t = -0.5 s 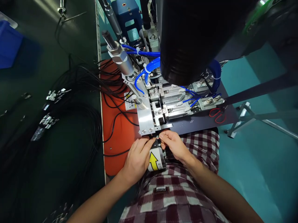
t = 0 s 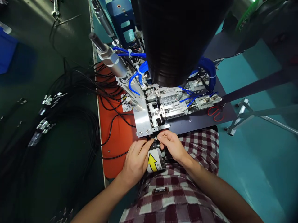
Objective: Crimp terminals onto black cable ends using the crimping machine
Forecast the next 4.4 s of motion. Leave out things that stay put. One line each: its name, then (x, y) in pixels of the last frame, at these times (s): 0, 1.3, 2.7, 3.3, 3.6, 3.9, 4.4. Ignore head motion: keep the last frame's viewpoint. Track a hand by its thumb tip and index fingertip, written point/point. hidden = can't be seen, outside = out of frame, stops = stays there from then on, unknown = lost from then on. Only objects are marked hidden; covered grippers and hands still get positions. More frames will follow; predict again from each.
black cable: (108, 158) (109, 166) (94, 163) stops
black cable: hidden hidden hidden (84, 160) (95, 168) (115, 157) (104, 173)
left hand: (146, 149)/(154, 139) (148, 148)/(155, 139) (117, 147)/(122, 138) (82, 168)/(86, 165) (95, 173)/(106, 154) (123, 157)/(125, 151) (150, 168)/(155, 157)
right hand: (157, 135)/(159, 140) (158, 134)/(160, 140) (176, 137)/(173, 140) (172, 144)/(170, 149) (154, 163)/(152, 159) (156, 165)/(154, 154) (154, 161)/(154, 160)

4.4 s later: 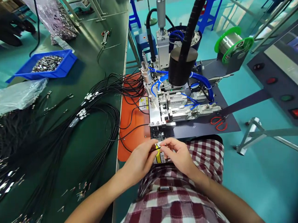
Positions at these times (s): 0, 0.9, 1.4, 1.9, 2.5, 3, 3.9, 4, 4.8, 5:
black cable: (125, 147) (129, 140) (128, 140) (128, 142) (128, 141) (128, 142) (127, 144) stops
left hand: (157, 151)/(162, 145) (168, 141)/(163, 143) (165, 139)/(167, 138) (165, 139)/(165, 138) (164, 141)/(164, 143) (165, 143)/(164, 145) (163, 138)/(160, 141) stops
right hand: (161, 146)/(161, 146) (168, 140)/(169, 141) (165, 141)/(166, 144) (164, 142)/(166, 145) (165, 139)/(166, 141) (165, 139)/(167, 144) (163, 139)/(164, 141) stops

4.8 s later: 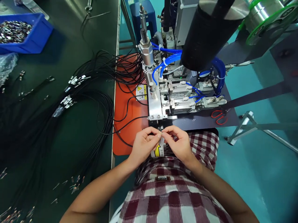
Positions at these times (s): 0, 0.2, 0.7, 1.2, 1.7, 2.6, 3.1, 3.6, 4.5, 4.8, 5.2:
left hand: (163, 133)/(160, 137) (162, 135)/(161, 137) (159, 133)/(161, 132) (154, 130)/(160, 128) (155, 131)/(161, 128) (155, 132)/(160, 128) (155, 133)/(159, 128) stops
right hand: (164, 133)/(163, 134) (164, 132)/(165, 136) (163, 131)/(165, 134) (163, 125)/(165, 128) (163, 125)/(165, 128) (163, 125)/(165, 129) (163, 125)/(165, 129) (163, 129)/(164, 133) (166, 129)/(166, 132) (165, 127)/(166, 131) (165, 124)/(164, 127)

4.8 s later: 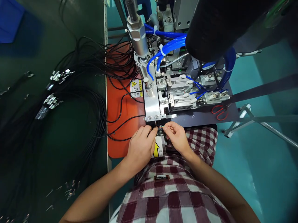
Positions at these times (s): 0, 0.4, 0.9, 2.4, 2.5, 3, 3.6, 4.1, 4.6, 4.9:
black cable: (116, 140) (115, 140) (114, 141) (118, 142) (118, 145) (114, 130) stops
black cable: hidden hidden hidden hidden hidden hidden hidden hidden (93, 140) (118, 133)
left hand: (154, 135)/(157, 128) (154, 136)/(157, 128) (154, 136)/(157, 129) (154, 135)/(158, 127) (154, 134)/(158, 127) (142, 146)/(142, 131) (140, 143)/(141, 130) (124, 131)/(128, 124) (97, 147)/(104, 137) (124, 134)/(125, 129)
right hand: (163, 126)/(165, 130) (164, 124)/(163, 127) (161, 124)/(162, 126) (162, 124)/(163, 128) (162, 124)/(163, 128) (162, 124)/(163, 127) (177, 125)/(173, 127) (181, 129)/(178, 130) (174, 132)/(172, 135) (158, 146)/(155, 139)

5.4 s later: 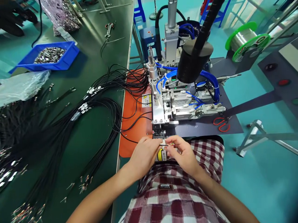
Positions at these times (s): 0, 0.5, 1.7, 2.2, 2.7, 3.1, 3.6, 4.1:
left hand: (160, 147)/(163, 144) (166, 143)/(170, 144) (166, 142)/(167, 141) (166, 142)/(165, 142) (165, 141)/(167, 139) (165, 137)/(164, 140) (166, 137)/(164, 140) (167, 147)/(164, 149)
right hand: (167, 145)/(166, 144) (174, 137)/(175, 145) (167, 140)/(168, 144) (166, 144)/(168, 147) (167, 141)/(168, 145) (168, 137)/(168, 142) (166, 136)/(167, 140) (164, 141)/(166, 146)

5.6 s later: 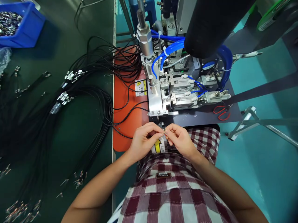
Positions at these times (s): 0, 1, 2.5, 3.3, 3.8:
left hand: (162, 133)/(164, 135) (154, 129)/(160, 124) stops
right hand: (164, 130)/(167, 135) (164, 121)/(166, 126) stops

